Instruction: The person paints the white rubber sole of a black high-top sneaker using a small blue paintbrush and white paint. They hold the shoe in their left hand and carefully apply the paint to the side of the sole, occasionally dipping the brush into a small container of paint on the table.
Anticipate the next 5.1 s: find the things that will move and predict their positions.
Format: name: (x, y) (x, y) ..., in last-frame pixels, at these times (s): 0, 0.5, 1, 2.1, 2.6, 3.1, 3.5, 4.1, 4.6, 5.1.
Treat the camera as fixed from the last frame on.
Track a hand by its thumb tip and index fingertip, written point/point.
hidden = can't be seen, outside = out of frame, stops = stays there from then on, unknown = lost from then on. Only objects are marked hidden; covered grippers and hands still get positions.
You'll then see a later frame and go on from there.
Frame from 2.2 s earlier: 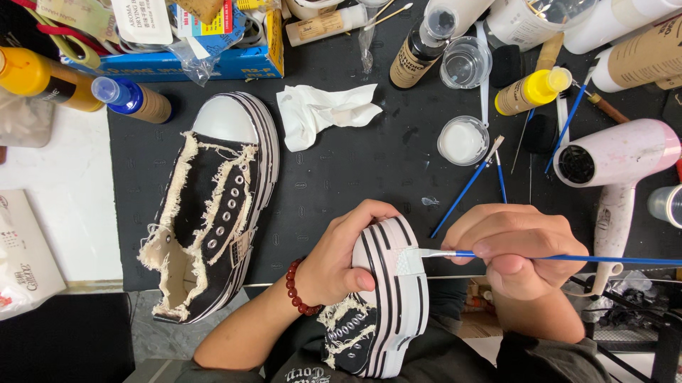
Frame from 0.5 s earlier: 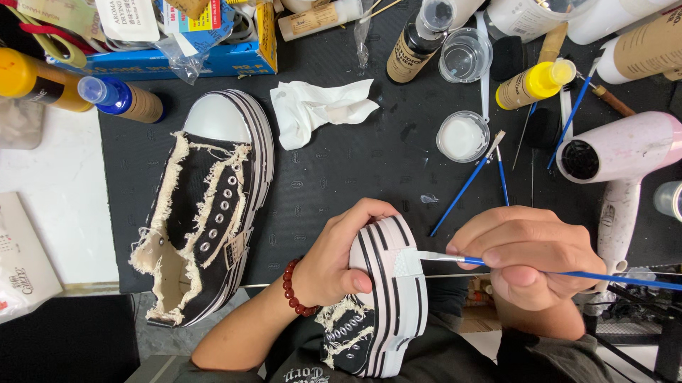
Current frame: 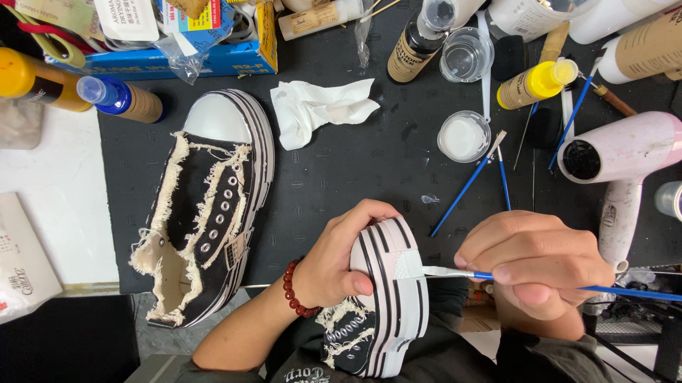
black frayed canvas sneaker with striped white sole: (380, 300) (382, 298) (380, 292) (383, 284) stops
blue paintbrush: (559, 284) (558, 276) (554, 269) (556, 254) (547, 242) (551, 237) (557, 231) (559, 213) (558, 227) (559, 246)
left hand: (360, 291)/(397, 220) (363, 289)/(397, 219) (361, 286)/(397, 217) (365, 284)/(398, 214) (368, 284)/(398, 212) (366, 283)/(399, 209) stops
right hand: (538, 285)/(511, 265) (530, 278)/(508, 258) (534, 274)/(507, 251) (549, 263)/(511, 253) (531, 247)/(496, 248) (544, 242)/(507, 241) (551, 234)/(512, 234) (551, 217)/(512, 219) (539, 228)/(500, 228) (528, 254)/(491, 239)

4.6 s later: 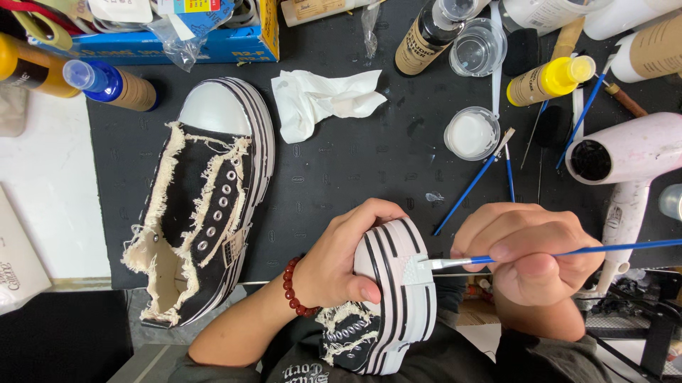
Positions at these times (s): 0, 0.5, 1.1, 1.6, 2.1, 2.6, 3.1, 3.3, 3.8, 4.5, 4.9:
black frayed canvas sneaker with striped white sole: (385, 298) (384, 299) (382, 303) (381, 328) (368, 333) (363, 320) (368, 297) (370, 294) (369, 289) stops
blue paintbrush: (559, 253) (561, 275) (559, 298) (619, 207) (528, 143) (585, 225) (526, 257) (524, 260) (516, 261) (519, 270) (520, 271)
left hand: (373, 303)/(400, 219) (371, 299)/(401, 219) (370, 302)/(401, 222) (367, 316)/(397, 234) (353, 322)/(387, 236) (342, 318)/(384, 230) (354, 295)/(389, 216) (353, 293)/(392, 217) (353, 288)/(392, 213) (361, 289)/(394, 215) (360, 291)/(394, 214)
right hand: (542, 255)/(503, 249) (531, 282)/(495, 262) (533, 294)/(497, 271) (544, 180)/(553, 189) (484, 134)/(487, 142) (609, 209)/(562, 222) (505, 266)/(474, 251) (503, 267)/(473, 250) (498, 271)/(469, 250) (505, 278)/(474, 253) (504, 281)/(472, 256)

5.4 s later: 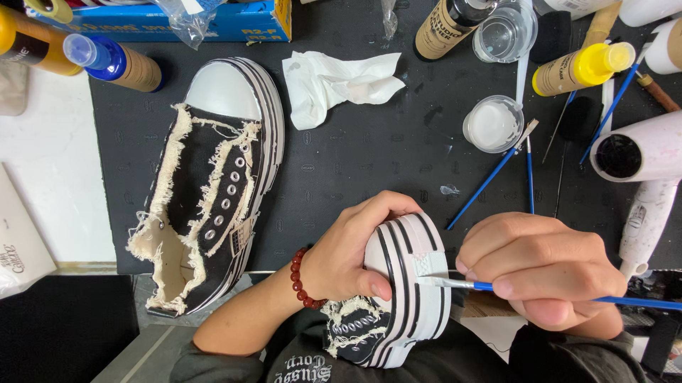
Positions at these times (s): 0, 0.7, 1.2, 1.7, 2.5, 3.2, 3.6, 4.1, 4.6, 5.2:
blue paintbrush: (565, 295) (566, 298) (563, 303) (561, 296) (557, 270) (558, 275) (567, 281) (563, 267) (561, 275) (566, 273)
right hand: (553, 310)/(505, 278) (561, 319)/(511, 285) (586, 327)/(510, 291) (574, 317)/(512, 286) (553, 283)/(501, 267) (557, 287)/(511, 270) (562, 300)/(512, 276) (561, 281)/(514, 263) (562, 286)/(513, 271) (566, 287)/(513, 269)

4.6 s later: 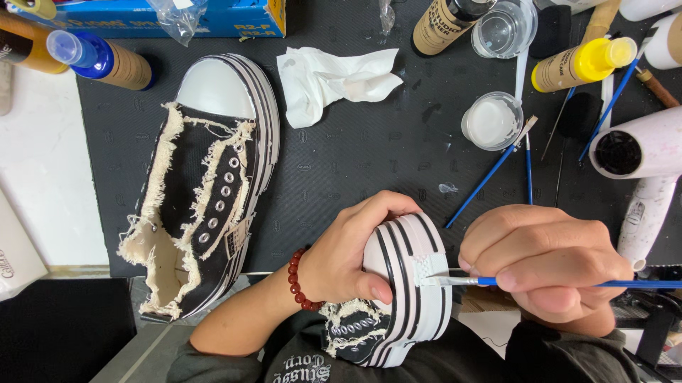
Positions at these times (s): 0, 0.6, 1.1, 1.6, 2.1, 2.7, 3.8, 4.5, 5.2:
blue paintbrush: (565, 283) (570, 281) (572, 263) (573, 244) (577, 244) (572, 268) (573, 278) (571, 284) (566, 292)
right hand: (566, 296)/(514, 277) (570, 297)/(514, 276) (571, 270)/(520, 267) (562, 249)/(514, 248) (568, 243)/(521, 241) (553, 260)/(524, 249) (548, 271)/(529, 257) (530, 275)/(518, 258) (536, 279)/(519, 272)

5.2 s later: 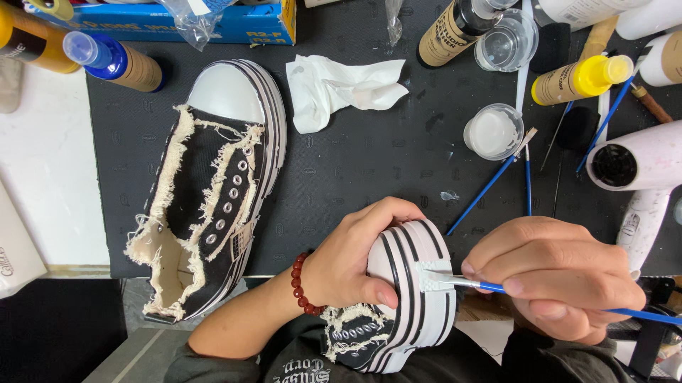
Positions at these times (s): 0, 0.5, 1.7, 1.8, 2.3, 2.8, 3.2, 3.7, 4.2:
black frayed canvas sneaker with striped white sole: (396, 298) (393, 304) (394, 355) (392, 368) outside outside outside (387, 380) (391, 369)
blue paintbrush: (567, 302) (563, 313) (635, 368) outside (642, 293) (629, 312) (598, 313) (614, 330) (602, 341)
left hand: (393, 305)/(417, 222) (386, 308)/(415, 222) (383, 359)/(415, 244) (378, 373)/(415, 253) outside/(416, 273) outside/(414, 269) (379, 378)/(411, 262) stops
right hand: (538, 289)/(521, 281) (526, 299)/(511, 290) (575, 354)/(540, 328) (612, 379)/(566, 349) (616, 302)/(578, 287) (581, 325)/(571, 315) (549, 318)/(543, 313) (538, 320)/(537, 319) (530, 326)/(530, 326)

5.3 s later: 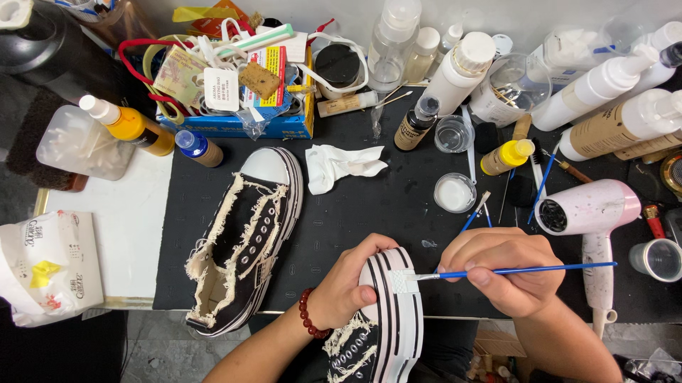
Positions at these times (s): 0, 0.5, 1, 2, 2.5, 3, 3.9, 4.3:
black frayed canvas sneaker with striped white sole: (382, 319) (379, 322) (378, 327) (373, 331) (372, 333) (369, 335) (368, 345) (367, 345)
blue paintbrush: (511, 270) (508, 276) (510, 279) (511, 277) (512, 278) (510, 275) (532, 289) (518, 278)
left hand: (366, 293)/(399, 255) (363, 299)/(395, 257) (362, 301)/(395, 259) (358, 303)/(392, 261) (355, 306)/(391, 263) (352, 308)/(390, 263) (353, 318)/(389, 269) (351, 314)/(388, 265)
right hand: (471, 267)/(471, 271) (466, 273)/(468, 276) (471, 278)/(468, 281) (474, 278)/(471, 279) (475, 277)/(473, 279) (473, 274)/(472, 276) (500, 286)/(494, 285) (489, 281)/(488, 273)

